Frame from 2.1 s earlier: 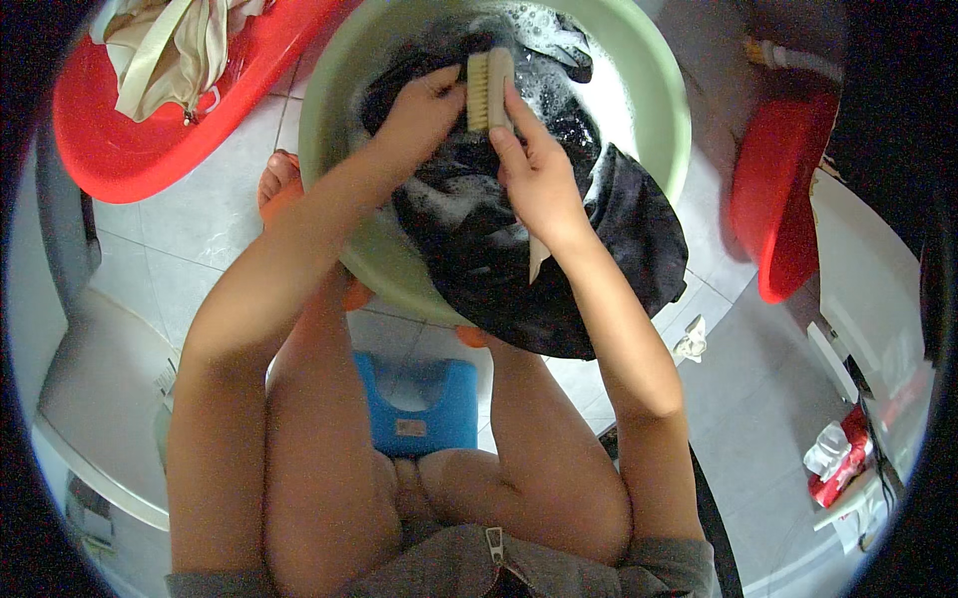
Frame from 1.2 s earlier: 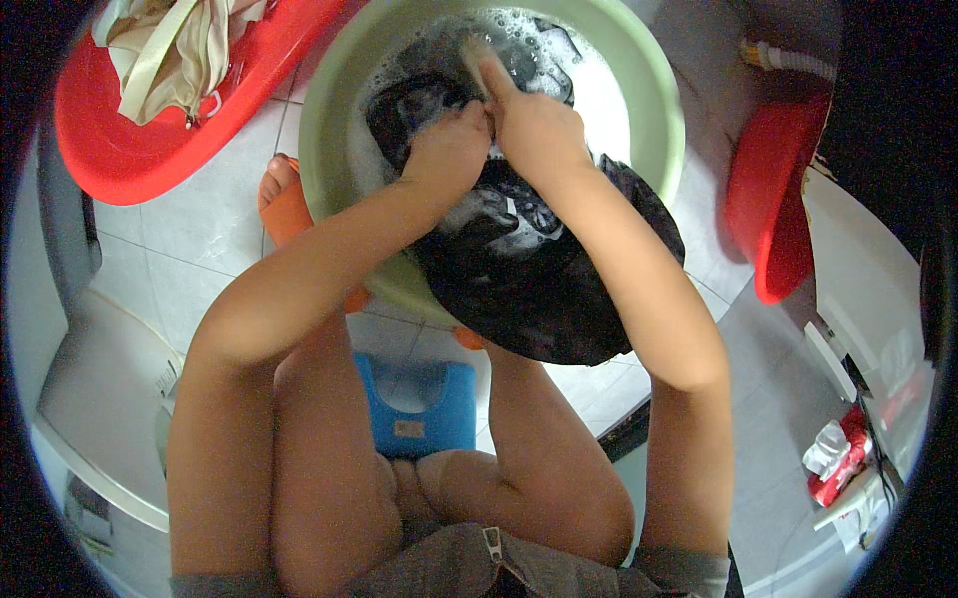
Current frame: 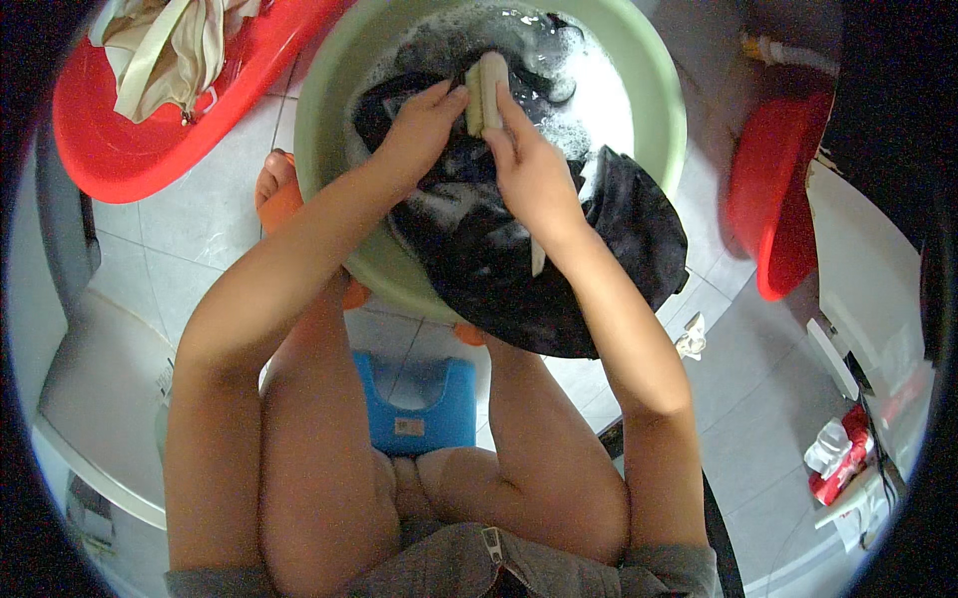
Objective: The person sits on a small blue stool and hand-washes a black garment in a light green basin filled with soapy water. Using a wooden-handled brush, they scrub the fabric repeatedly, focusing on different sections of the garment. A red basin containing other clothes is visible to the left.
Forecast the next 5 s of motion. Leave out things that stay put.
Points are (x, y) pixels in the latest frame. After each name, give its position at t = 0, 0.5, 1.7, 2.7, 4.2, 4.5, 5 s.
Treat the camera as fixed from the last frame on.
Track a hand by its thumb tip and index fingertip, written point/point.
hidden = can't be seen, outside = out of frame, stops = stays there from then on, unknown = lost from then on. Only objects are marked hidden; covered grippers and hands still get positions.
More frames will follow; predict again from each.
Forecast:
wooden scrub brush: (489, 114) (474, 125) (518, 172) (498, 116) (450, 139) (426, 149) (454, 183)
black garment with white stripes: (516, 227) (530, 211) (523, 203) (560, 164) (554, 140) stops
left hand: (475, 87)/(458, 85) (449, 81)/(463, 89) (458, 88)/(441, 61) (452, 77)/(452, 102) (423, 95)/(442, 108) (408, 92)/(433, 100) (411, 95)/(442, 99)
right hand: (491, 132)/(504, 87) (477, 145)/(489, 106) (523, 189)/(526, 156) (498, 140)/(516, 99) (463, 174)/(466, 124) (437, 187)/(439, 131) (463, 226)/(466, 171)

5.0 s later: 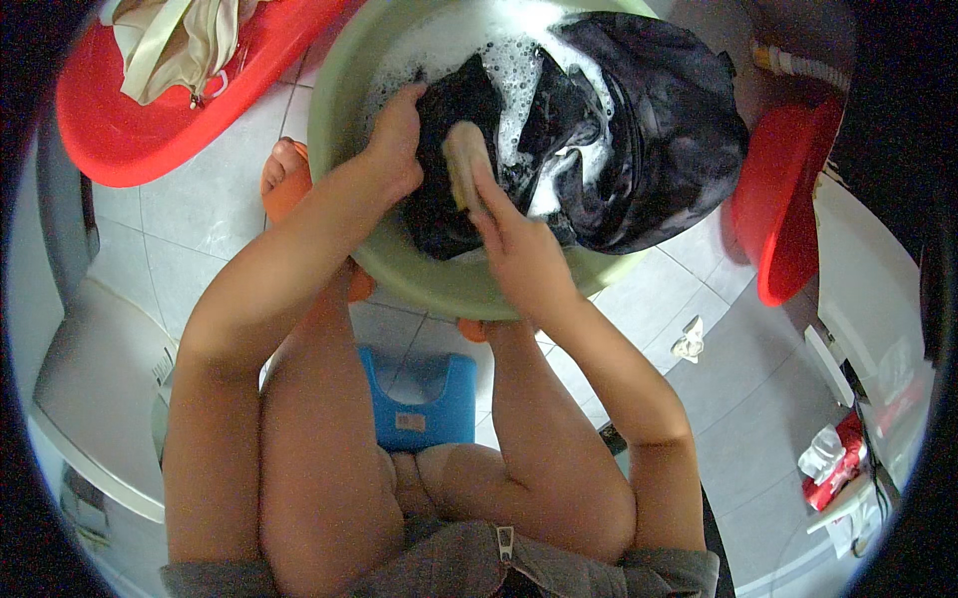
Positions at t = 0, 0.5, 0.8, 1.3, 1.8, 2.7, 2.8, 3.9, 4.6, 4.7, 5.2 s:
wooden scrub brush: (469, 176) (466, 151) (530, 91) (483, 126) (498, 78) (599, 140) (601, 137) (460, 113) (567, 129) (529, 135) (465, 121)
black garment with white stripes: (569, 138) (568, 138) (570, 125) (564, 126) (560, 123) (565, 133) (562, 130) (541, 120) (533, 120) stops
left hand: (428, 86)/(459, 92) (435, 77)/(451, 103) (445, 93)/(454, 130) (436, 92)/(449, 112) (442, 116)/(445, 125) (550, 114)/(543, 75) (549, 110)/(540, 74) (450, 146)/(461, 111) (440, 120)/(443, 106) (437, 125)/(440, 105) (451, 132)/(460, 96)
right hand: (476, 221)/(482, 165) (475, 194)/(476, 136) (529, 121)/(544, 77) (493, 147)/(502, 106) (497, 84)/(504, 67) (591, 171)/(609, 138) (591, 171)/(607, 138) (471, 144)/(473, 96) (564, 157)/(577, 116) (535, 170)/(542, 129) (483, 143)/(484, 105)

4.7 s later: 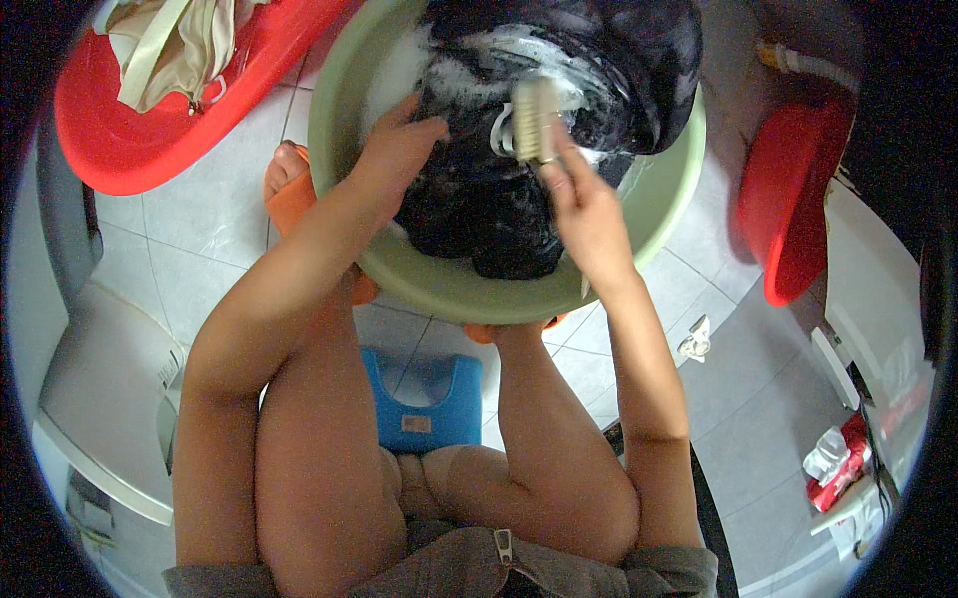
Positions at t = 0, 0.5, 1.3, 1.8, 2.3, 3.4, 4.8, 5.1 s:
wooden scrub brush: (536, 138) (471, 124) (545, 241) (483, 235) (528, 209) (481, 94) (536, 98) (519, 214)
black garment with white stripes: (536, 123) (538, 120) (540, 124) (539, 122) (523, 135) (524, 140) (515, 149) (532, 154)
left hand: (443, 128)/(445, 107) (457, 135)/(466, 98) (447, 132)/(412, 109) (470, 156)/(433, 128) (383, 155)/(429, 95) (413, 192)/(420, 162) (404, 200)/(412, 152) (443, 209)/(473, 162)
right hand: (542, 173)/(549, 131) (490, 146)/(491, 107) (548, 272)/(548, 228) (494, 281)/(493, 229) (534, 261)/(543, 202) (486, 130)/(493, 88) (547, 134)/(542, 88) (537, 249)/(534, 205)

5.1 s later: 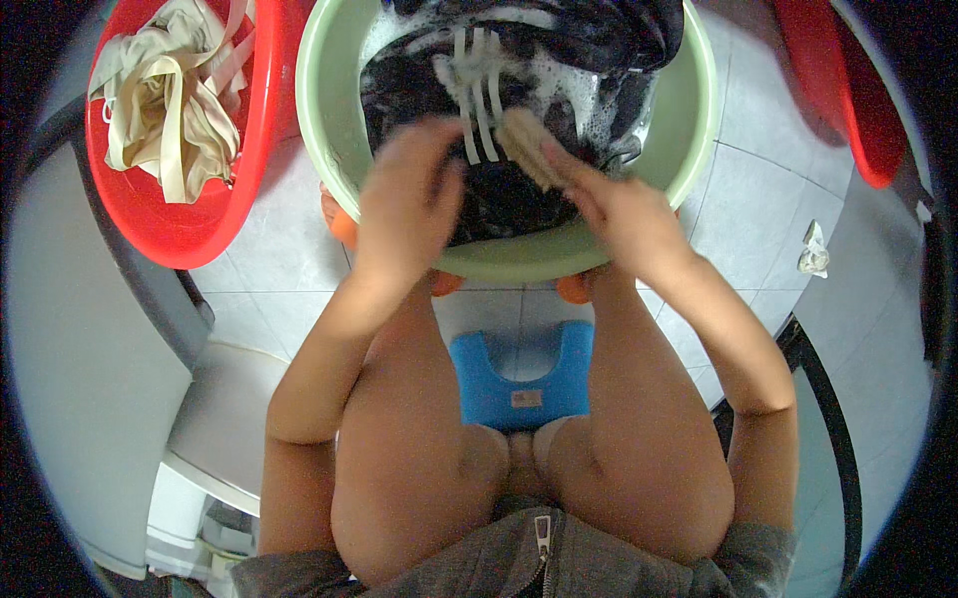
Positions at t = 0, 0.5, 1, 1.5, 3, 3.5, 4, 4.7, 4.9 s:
wooden scrub brush: (539, 158) (514, 68) (492, 175) (535, 56) (559, 190) (581, 63) (509, 151) (494, 192) (472, 178)
left hand: (454, 181)/(456, 128) (467, 215)/(476, 196) (466, 217)/(467, 200) (464, 224)/(465, 204) (514, 233)/(522, 206) (473, 253)/(491, 226) (477, 244)/(493, 227) (453, 247)/(464, 218) (452, 241)/(462, 218)
right hand: (573, 187)/(549, 144) (563, 99)/(523, 60) (529, 196)/(504, 161) (552, 95)/(536, 57) (604, 212)/(571, 178) (611, 89)/(589, 51) (573, 169)/(533, 143) (530, 214)/(507, 181) (515, 207)/(483, 171)

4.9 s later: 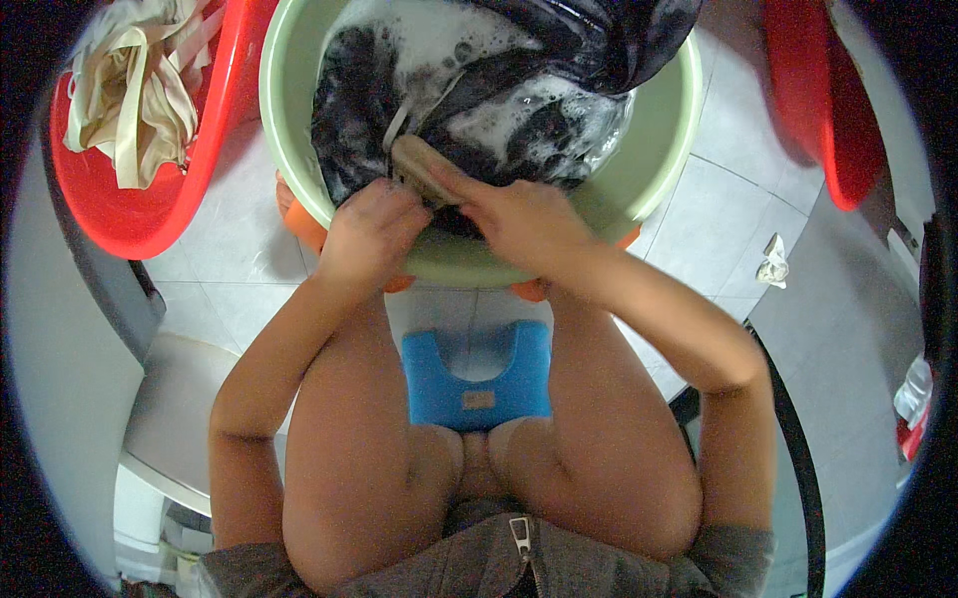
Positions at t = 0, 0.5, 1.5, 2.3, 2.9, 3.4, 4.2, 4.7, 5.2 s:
wooden scrub brush: (433, 175) (495, 168) (430, 189) (421, 65) (388, 94) (421, 85) (425, 39) (386, 99) (466, 63)
left hand: (408, 240)/(420, 215) (410, 240)/(421, 215) (409, 244)/(419, 220) (413, 236)/(423, 217) (414, 232)/(421, 216) (372, 206)/(357, 174) (368, 196)/(361, 190) (369, 199)/(358, 192) (369, 204)/(361, 192)
right hand: (475, 207)/(445, 168) (534, 195)/(512, 162) (482, 210)/(457, 177) (453, 97)/(439, 69) (425, 122)/(407, 99) (459, 120)/(446, 84) (434, 52)/(426, 32) (439, 115)/(412, 95) (511, 115)/(493, 91)

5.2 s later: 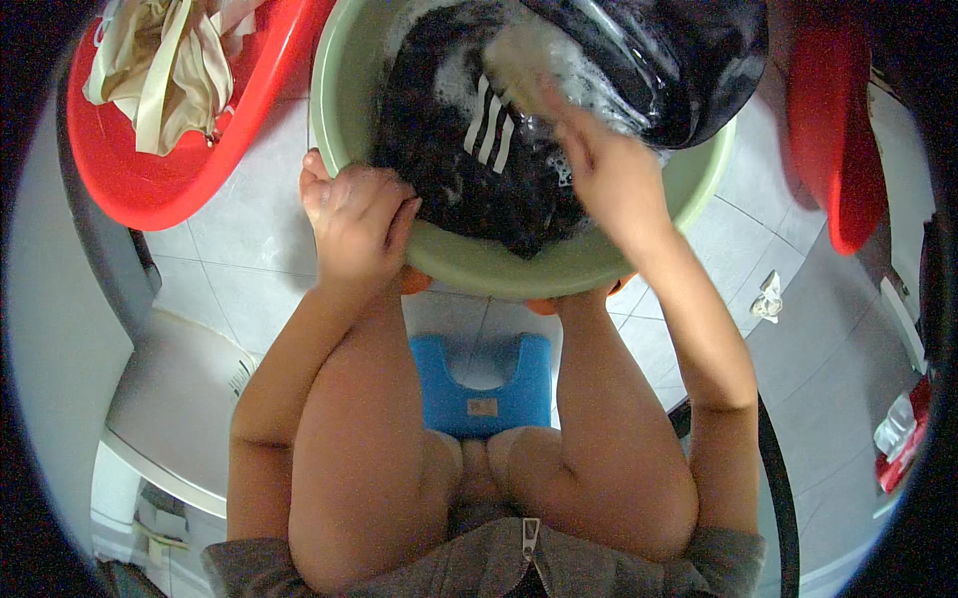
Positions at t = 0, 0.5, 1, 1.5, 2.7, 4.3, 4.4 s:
wooden scrub brush: (527, 78) (538, 111) (429, 162) (449, 180) (514, 225) (538, 67) (555, 73)
right hand: (563, 137)/(548, 110) (570, 149)/(548, 110) (471, 206)/(443, 160) (482, 222)/(461, 172) (551, 262)/(520, 224) (572, 102)/(557, 73) (583, 115)/(571, 80)

